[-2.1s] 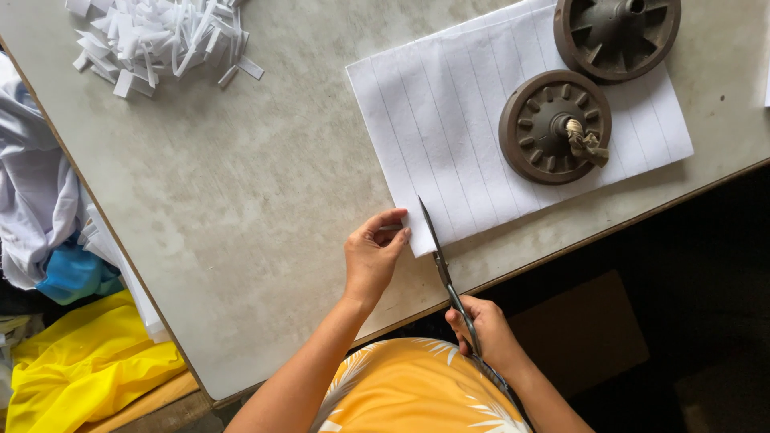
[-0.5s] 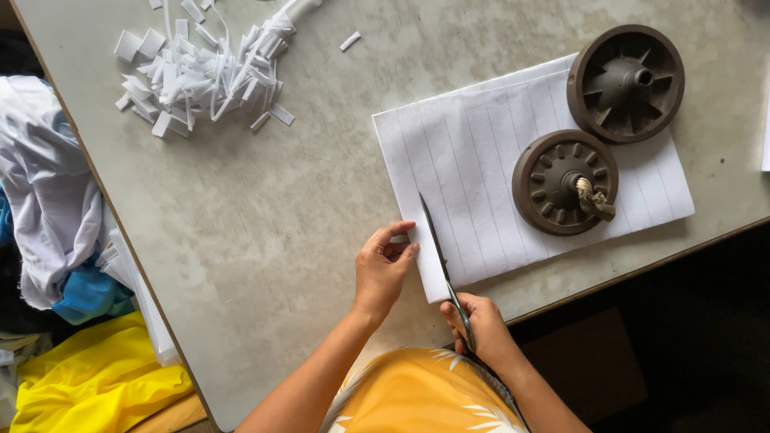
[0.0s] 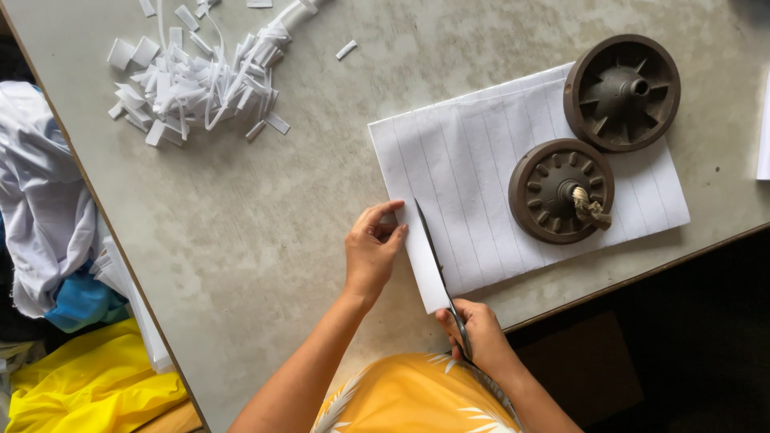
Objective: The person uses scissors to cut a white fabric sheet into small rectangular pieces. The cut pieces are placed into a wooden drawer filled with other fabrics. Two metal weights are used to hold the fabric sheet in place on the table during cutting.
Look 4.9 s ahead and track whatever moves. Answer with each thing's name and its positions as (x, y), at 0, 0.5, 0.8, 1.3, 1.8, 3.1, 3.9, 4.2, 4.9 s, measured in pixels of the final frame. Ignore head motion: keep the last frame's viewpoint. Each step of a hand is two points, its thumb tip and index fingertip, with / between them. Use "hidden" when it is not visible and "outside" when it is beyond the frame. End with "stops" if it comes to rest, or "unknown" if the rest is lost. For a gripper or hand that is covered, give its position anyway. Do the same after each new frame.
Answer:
large black scissors: (442, 279) (437, 263) (435, 255) (432, 241) (428, 229) (420, 203) (311, 166) (318, 147) (247, 88)
white fabric strip: (405, 219) (405, 216) (405, 217) (408, 219) (408, 221) (353, 222) (165, 239) (173, 212) (223, 259)
left hand: (404, 227)/(403, 204) (404, 227)/(403, 204) (404, 218)/(400, 195) (392, 188)/(392, 165) (384, 153)/(384, 135) (338, 158)/(340, 140) (140, 166)/(185, 139) (155, 140)/(193, 114) (217, 188)/(212, 163)
right hand: (435, 308)/(447, 328) (428, 290)/(451, 315) (427, 283)/(448, 308) (424, 265)/(444, 290) (421, 255)/(448, 277) (426, 241)/(446, 257) (336, 211)/(376, 205) (336, 189)/(374, 189) (257, 176)/(270, 157)

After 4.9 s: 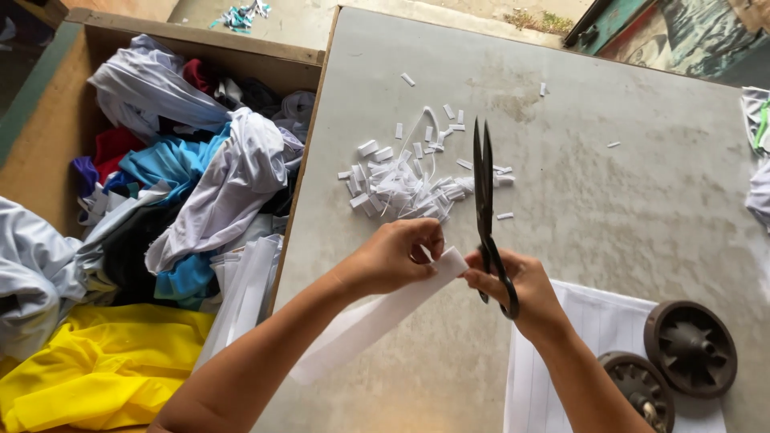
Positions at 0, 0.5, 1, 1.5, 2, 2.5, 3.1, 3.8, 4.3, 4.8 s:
large black scissors: (486, 224) (641, 198) (493, 428) (458, 407) (454, 379) (474, 390) outside outside outside outside
white fabric strip: (380, 315) (479, 333) (469, 258) (469, 261) (278, 221) (249, 312) hidden hidden hidden hidden
left hand: (433, 270)/(442, 254) (394, 417)/(422, 417) (370, 378)/(422, 351) (366, 387)/(417, 354) (254, 349)/(268, 295) (201, 359)/(229, 334) (418, 217)/(419, 203) (512, 417)/(496, 374) outside/(521, 430) outside/(521, 428)
right hand: (459, 276)/(466, 266) (585, 264)/(591, 257) outside outside outside outside outside outside outside outside

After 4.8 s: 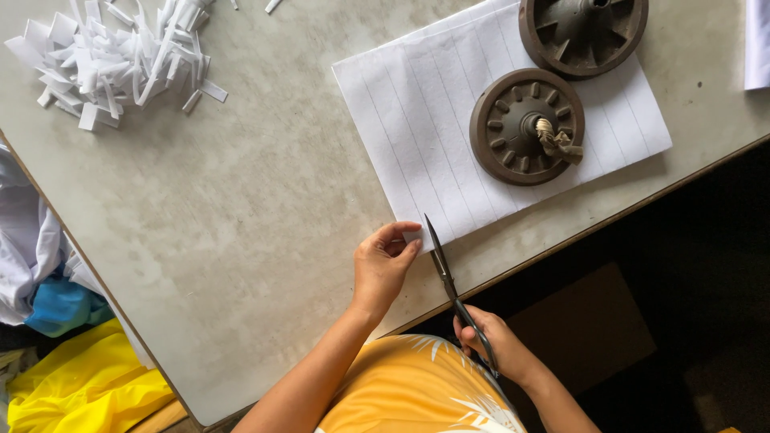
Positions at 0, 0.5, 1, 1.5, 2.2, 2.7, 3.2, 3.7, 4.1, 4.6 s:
large black scissors: (452, 292) (451, 290) (451, 290) (448, 287) (445, 278) (444, 273) (442, 266) (437, 254) (430, 236) (428, 230)
left hand: (419, 243)/(420, 231) (418, 243)/(416, 231) (418, 243)/(410, 223) (418, 244)/(411, 222) (417, 244)/(411, 223) (417, 244)/(412, 223) (399, 211)/(396, 194) (400, 212)/(396, 192) (399, 212)/(396, 191) (379, 170)/(376, 152)
right hand: (468, 331)/(463, 338) (454, 327)/(464, 337) (454, 330)/(462, 338) (450, 325)/(462, 339) (441, 308)/(458, 325) (441, 304)/(459, 323) (439, 295)/(454, 314) (434, 284)/(452, 303) (426, 267)/(448, 286) (423, 260)/(448, 281)

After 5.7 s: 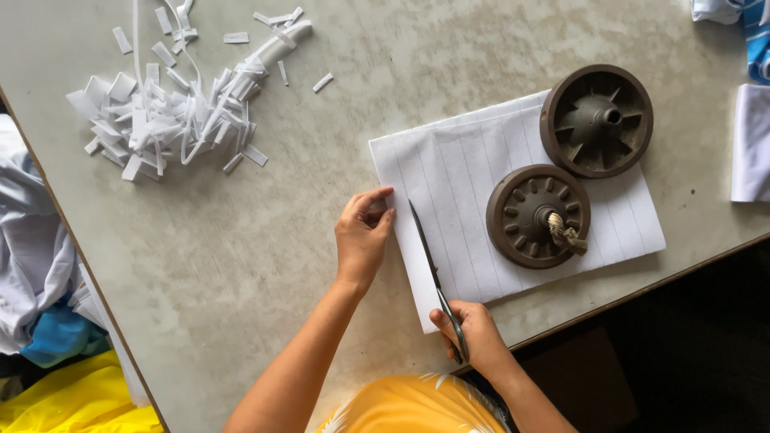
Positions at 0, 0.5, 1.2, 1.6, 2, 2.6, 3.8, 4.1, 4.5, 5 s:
large black scissors: (436, 279) (431, 258) (427, 240) (422, 218) (418, 212) (360, 238) (314, 169) (192, 114) outside (358, 186)
white fabric strip: (405, 235) (408, 235) (410, 238) (412, 240) (407, 237) (168, 334) (156, 260) (188, 317) (224, 293) outside
left hand: (392, 210)/(393, 192) (394, 210)/(394, 191) (386, 175)/(386, 157) (388, 176)/(387, 153) (386, 175)/(384, 152) (181, 247)/(217, 218) (163, 187)/(194, 163) (197, 237)/(191, 203) (194, 417)/(197, 411) outside
right hand: (428, 309)/(453, 334) (423, 284)/(452, 305) (418, 263)/(453, 285) (414, 239)/(434, 270) (408, 236)/(426, 263) (403, 300)/(421, 278) (337, 210)/(355, 214) (220, 205)/(239, 189) (265, 106)/(280, 87) (456, 314)/(414, 297)

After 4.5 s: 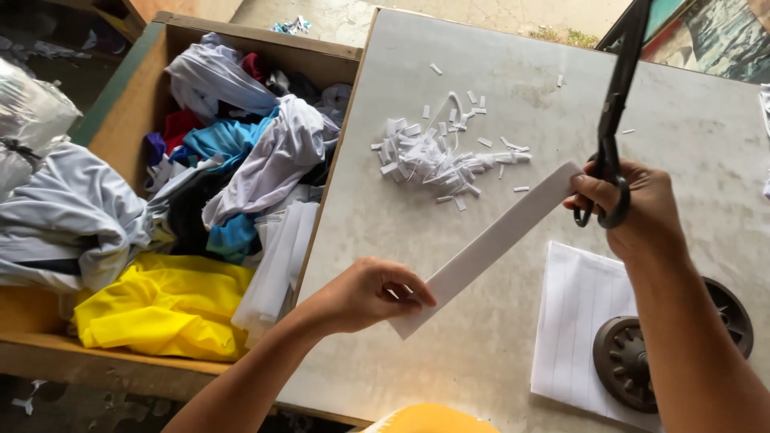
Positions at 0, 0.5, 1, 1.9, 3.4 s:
large black scissors: (611, 114) (591, 238) (478, 330) (463, 324) outside
white fabric strip: (487, 249) (444, 203) (483, 183) (354, 154) hidden
left hand: (419, 309)/(431, 304) (381, 281)/(411, 262) (396, 284)/(431, 258) (300, 260)/(318, 226) (516, 352)/(505, 334)
right hand: (573, 178)/(581, 174) (611, 351)/(581, 326) (494, 383)/(524, 378) (478, 375)/(506, 367) outside

